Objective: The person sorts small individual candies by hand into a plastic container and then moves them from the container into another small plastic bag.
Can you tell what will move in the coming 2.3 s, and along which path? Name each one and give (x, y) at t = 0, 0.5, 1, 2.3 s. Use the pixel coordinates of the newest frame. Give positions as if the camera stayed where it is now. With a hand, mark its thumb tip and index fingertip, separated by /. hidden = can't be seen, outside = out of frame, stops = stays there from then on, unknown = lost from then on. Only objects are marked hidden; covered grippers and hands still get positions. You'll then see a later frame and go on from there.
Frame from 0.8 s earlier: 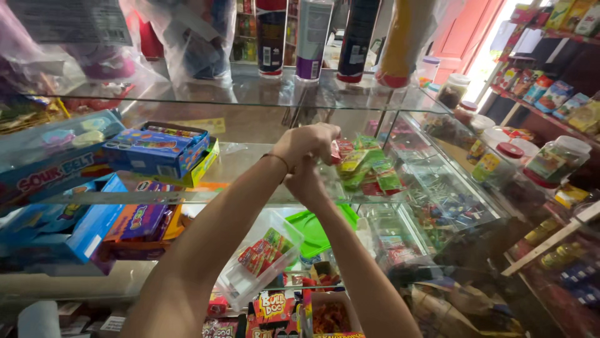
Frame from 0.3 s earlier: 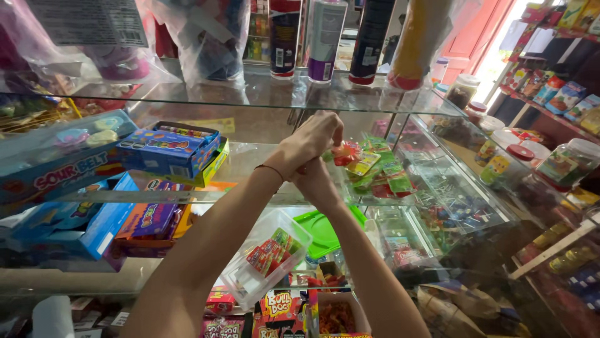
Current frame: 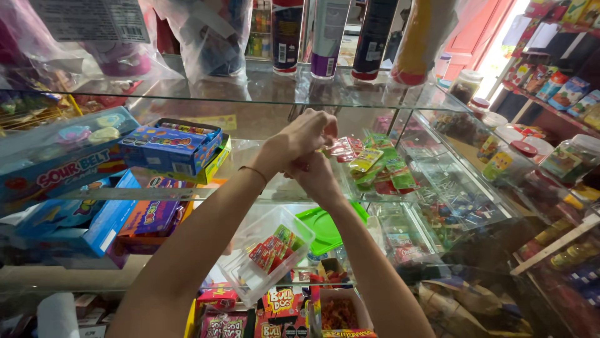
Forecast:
small red candy packets: (330, 142) (335, 139) (303, 154) (276, 152)
left hand: (323, 144)/(336, 138) (332, 142)/(339, 143) (299, 145)/(299, 147) (265, 153)/(263, 148)
right hand: (286, 168)/(284, 171) (283, 164)/(280, 167) (313, 144)/(301, 146) (283, 150)/(278, 142)

